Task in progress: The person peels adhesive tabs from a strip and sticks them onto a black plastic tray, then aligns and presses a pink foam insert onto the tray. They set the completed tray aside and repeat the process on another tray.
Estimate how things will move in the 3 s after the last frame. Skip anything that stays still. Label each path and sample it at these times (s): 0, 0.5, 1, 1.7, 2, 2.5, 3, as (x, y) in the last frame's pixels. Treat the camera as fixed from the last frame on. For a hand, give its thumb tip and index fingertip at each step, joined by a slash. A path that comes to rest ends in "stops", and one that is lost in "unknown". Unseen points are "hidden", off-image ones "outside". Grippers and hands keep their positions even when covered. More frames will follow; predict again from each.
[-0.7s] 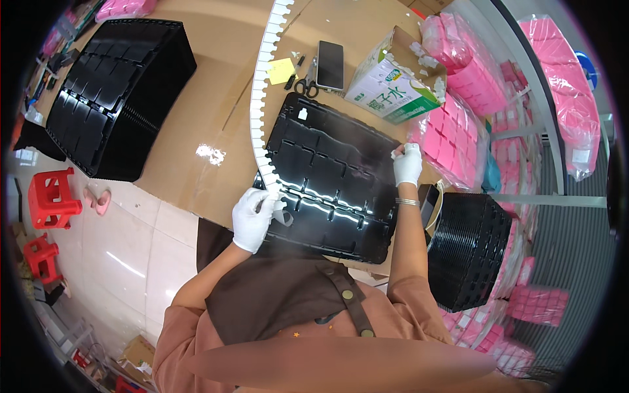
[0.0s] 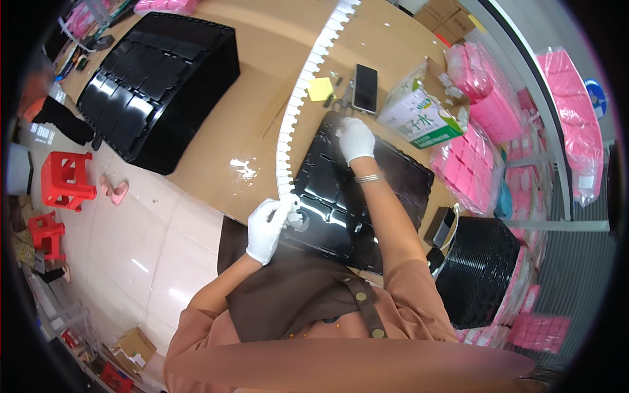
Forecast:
long white strip of adhesive tabs: (298, 98) (289, 101) (272, 105) (298, 110) (259, 103) (306, 87) (306, 87)
small white tab backing papers: (340, 132) (342, 134) (319, 212) (303, 222) (335, 206) (452, 93) hidden
left hand: (286, 207)/(290, 209) (275, 215)/(277, 216) (259, 202)/(264, 202) (269, 196)/(276, 191) (257, 207)/(258, 200) (251, 233)/(245, 220) (247, 222)/(246, 212)
right hand: (344, 130)/(343, 128) (346, 133)/(344, 132) (326, 202)/(320, 202) (309, 216)/(307, 217) (339, 200)/(338, 201) (455, 97)/(456, 93) (446, 158)/(447, 157)

